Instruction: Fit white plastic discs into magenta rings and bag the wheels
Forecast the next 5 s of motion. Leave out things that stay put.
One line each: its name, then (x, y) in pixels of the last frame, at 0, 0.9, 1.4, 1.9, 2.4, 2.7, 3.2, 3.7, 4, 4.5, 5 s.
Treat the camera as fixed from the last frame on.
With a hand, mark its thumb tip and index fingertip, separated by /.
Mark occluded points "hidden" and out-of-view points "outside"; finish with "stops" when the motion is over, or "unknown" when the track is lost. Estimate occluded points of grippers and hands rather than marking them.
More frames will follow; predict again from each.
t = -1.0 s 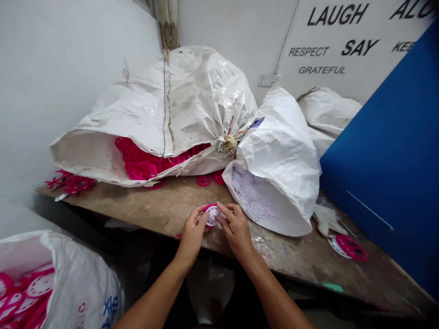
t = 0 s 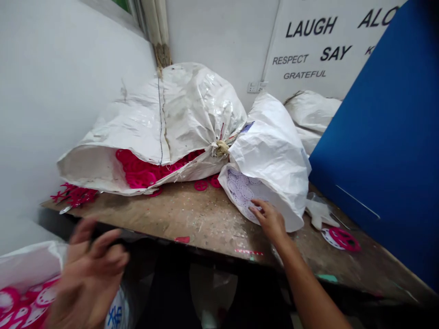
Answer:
magenta spoked ring: (201, 186) (212, 212) (211, 223) (209, 227) hidden hidden hidden hidden hidden hidden hidden
white perforated disc: hidden (223, 206) (212, 227) (209, 229) hidden hidden hidden hidden hidden hidden hidden
magenta spoked ring: (154, 193) (154, 193) (154, 193) (154, 193) (154, 193) (147, 191) (205, 215) (212, 229) (213, 226) (144, 233) hidden
white perforated disc: hidden hidden hidden hidden hidden hidden (215, 211) (212, 232) (214, 228) (144, 234) hidden
right hand: (249, 208)/(248, 202) (229, 202)/(230, 207) (218, 219)/(212, 216) (213, 234)/(211, 220) (248, 214)/(249, 205) (247, 214)/(248, 207) (222, 211)/(220, 202) (217, 224)/(212, 221) (222, 222)/(217, 217) (233, 219)/(230, 214) (262, 212)/(263, 204)

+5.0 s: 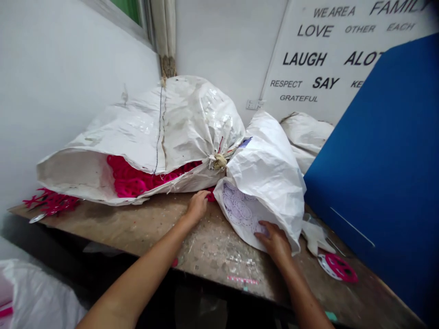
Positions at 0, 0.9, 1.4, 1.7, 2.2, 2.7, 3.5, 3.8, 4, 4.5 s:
magenta spoked ring: (209, 196) (196, 230) (218, 249) (211, 254) (209, 254) hidden hidden hidden hidden hidden
white perforated disc: hidden (245, 240) (229, 244) (213, 257) (209, 255) hidden hidden hidden hidden hidden
magenta spoked ring: hidden (198, 212) (198, 212) (198, 212) (198, 212) (198, 212) (211, 241) (201, 239) (206, 250) (205, 256)
white perforated disc: hidden hidden hidden (247, 244) (247, 244) (249, 245) (221, 233) (203, 240) (206, 254) (205, 259)
left hand: (208, 200)/(213, 194) (195, 236)/(197, 235) (209, 244)/(210, 243) (210, 251)/(213, 243) (210, 264)/(209, 251) unknown
right hand: (258, 233)/(258, 224) (242, 246)/(243, 230) (235, 244)/(233, 232) (221, 250)/(214, 243) (214, 258)/(213, 244) (246, 240)/(243, 234) (225, 229)/(224, 232) (215, 242)/(211, 231) (214, 242)/(208, 237) (210, 257)/(207, 247)

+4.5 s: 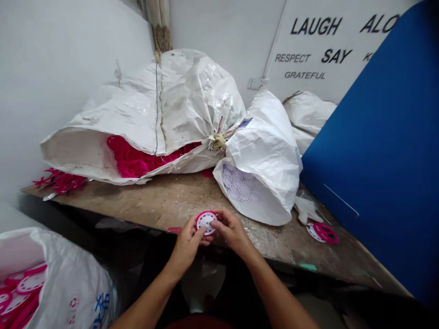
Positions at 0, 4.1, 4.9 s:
bunch of magenta rings: hidden (154, 161) (185, 175)
left hand: (208, 226)/(206, 218) (144, 164)/(131, 157) (146, 166)/(139, 159)
right hand: (210, 223)/(207, 216) (151, 159)/(152, 152) (184, 193)/(182, 187)

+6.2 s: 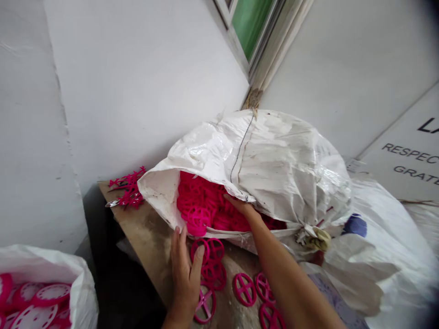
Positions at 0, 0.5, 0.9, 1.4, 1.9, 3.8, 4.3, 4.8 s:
bunch of magenta rings: (264, 291) (264, 291) (264, 291) (264, 291) (277, 301) (251, 275) stops
left hand: (199, 244)/(186, 225) (201, 244)/(179, 227) (198, 225)/(176, 211) (219, 250)/(208, 234) (270, 287)/(258, 260) unknown

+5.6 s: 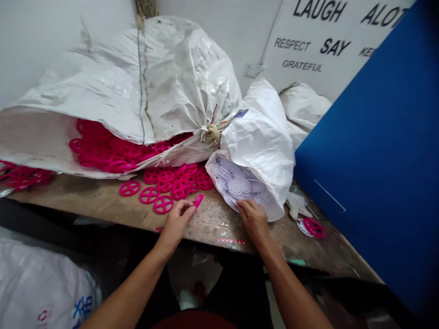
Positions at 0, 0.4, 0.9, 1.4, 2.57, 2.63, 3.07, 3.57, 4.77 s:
magenta spoked ring: (197, 202) (200, 216) (201, 217) (135, 222) hidden hidden hidden hidden hidden
white perforated disc: (244, 203) (201, 217) (200, 218) (134, 223) hidden hidden hidden hidden hidden
magenta spoked ring: (163, 205) (163, 205) (163, 205) (163, 205) (190, 218) (191, 217) (192, 222) hidden hidden
white perforated disc: hidden (225, 203) (225, 203) (225, 203) (190, 217) (191, 220) (192, 225) hidden hidden
magenta spoked ring: (180, 191) (180, 191) (180, 191) (180, 191) (180, 191) (180, 191) (180, 191) (180, 191) (190, 208)
left hand: (195, 207)/(194, 208) (193, 214)/(195, 209) (199, 221)/(199, 210) (132, 234)/(131, 214) (187, 216)/(189, 207) (185, 217)/(189, 209) (192, 229)/(191, 217) (72, 249)/(44, 218) (188, 205)/(187, 200)
right hand: (239, 205)/(236, 204) (210, 217)/(206, 206) (209, 213)/(206, 208) (214, 212)/(211, 205) (198, 215)/(195, 206) (199, 216)/(193, 209) (198, 223)/(195, 215) (222, 189)/(218, 187) (212, 202)/(213, 196)

